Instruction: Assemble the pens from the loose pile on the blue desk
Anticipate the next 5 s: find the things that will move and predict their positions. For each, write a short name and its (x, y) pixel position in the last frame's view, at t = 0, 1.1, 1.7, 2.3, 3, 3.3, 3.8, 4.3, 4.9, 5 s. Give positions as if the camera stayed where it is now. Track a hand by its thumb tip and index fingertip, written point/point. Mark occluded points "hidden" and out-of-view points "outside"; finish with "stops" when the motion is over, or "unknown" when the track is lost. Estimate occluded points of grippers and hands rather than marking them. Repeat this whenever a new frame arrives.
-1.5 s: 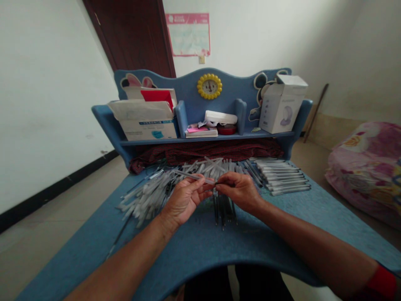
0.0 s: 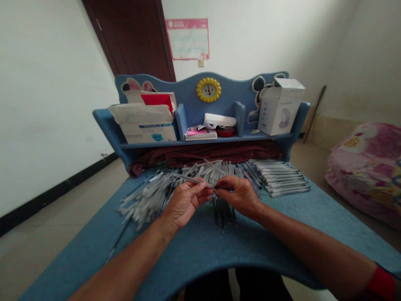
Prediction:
left hand: (205, 185)/(203, 182) (209, 186)/(205, 183) (208, 186)/(205, 182) (208, 186)/(205, 183) (209, 187)/(206, 183) (210, 188)/(208, 184) (209, 190)/(208, 185) (197, 175)/(196, 175) (194, 173)/(193, 173) (192, 171)/(191, 172)
right hand: (216, 192)/(216, 190) (216, 186)/(220, 199) (216, 185)/(221, 199) (214, 187)/(219, 196) (214, 187)/(218, 196) (218, 185)/(217, 199) (218, 187)/(217, 201) (214, 185)/(213, 199) (222, 177)/(218, 192) (229, 169)/(226, 180)

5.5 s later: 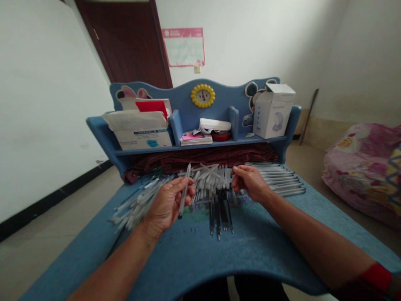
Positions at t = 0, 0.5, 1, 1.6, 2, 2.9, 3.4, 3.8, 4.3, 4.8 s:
translucent grey pen: (185, 191) (189, 199) (188, 204) (183, 202) (166, 184) (164, 192) (168, 185) (177, 177) (181, 174) (180, 171)
left hand: (190, 181)/(193, 184) (198, 187)/(200, 191) (200, 189)/(201, 194) (195, 185)/(196, 190) (174, 183)/(172, 185) (170, 192)/(171, 193) (173, 189)/(174, 190) (182, 178)/(180, 179) (188, 177)/(184, 176) (191, 177)/(188, 174)

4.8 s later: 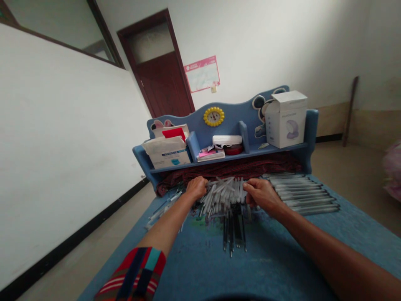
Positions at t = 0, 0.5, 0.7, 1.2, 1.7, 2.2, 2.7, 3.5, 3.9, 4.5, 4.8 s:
translucent grey pen: (199, 184) (197, 182) (202, 181) (222, 193) (222, 196) (223, 198) (224, 200) (229, 204) (228, 205) (229, 203) (230, 202)
left hand: (208, 189)/(207, 186) (199, 187)/(200, 188) (208, 187)/(207, 189) (233, 197)/(230, 200) (229, 193)/(225, 205) (230, 195)/(226, 207) (230, 198)/(226, 209) stops
right hand: (243, 186)/(247, 194) (243, 187)/(247, 194) (239, 188)/(242, 194) (238, 187)/(240, 192) (243, 182)/(245, 185) (241, 186)/(243, 188) (238, 190)/(241, 192) (234, 197)/(239, 199) stops

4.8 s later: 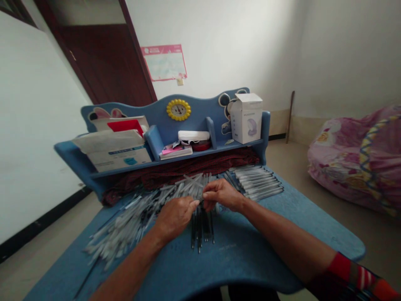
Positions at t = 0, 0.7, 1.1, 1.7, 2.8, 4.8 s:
translucent grey pen: (197, 203) (192, 200) (188, 196) (220, 197) (266, 199) (272, 202)
left hand: (197, 202)/(192, 214) (193, 204)/(194, 204) (173, 210)/(176, 213) (217, 225)/(218, 233) (230, 258)/(233, 261) unknown
right hand: (201, 198)/(203, 199) (202, 194)/(204, 196) (206, 185)/(208, 185) (212, 203)/(216, 211) (281, 197)/(275, 199) unknown

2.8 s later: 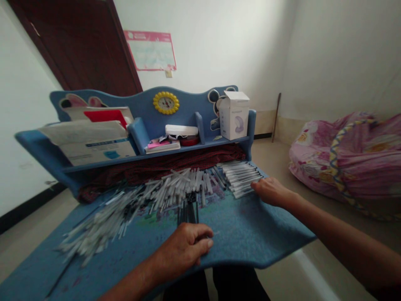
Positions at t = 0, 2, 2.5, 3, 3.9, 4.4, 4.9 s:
black smartphone: hidden hidden hidden (215, 239) (156, 206) (150, 212) (151, 213)

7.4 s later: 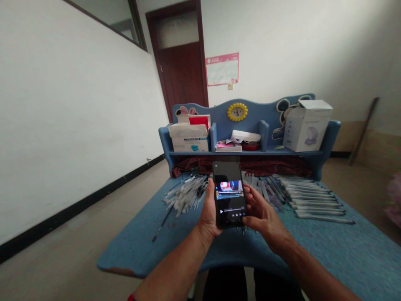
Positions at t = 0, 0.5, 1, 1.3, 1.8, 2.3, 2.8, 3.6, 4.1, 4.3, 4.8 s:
right hand: (242, 218)/(240, 184) (245, 205)/(240, 186) (245, 205)/(242, 186) (245, 211)/(242, 184) (242, 216)/(242, 185) (243, 216)/(243, 184) (246, 218)/(243, 185) (243, 203)/(245, 187) (247, 207)/(244, 186) (244, 218)/(242, 185) (242, 220)/(241, 185)

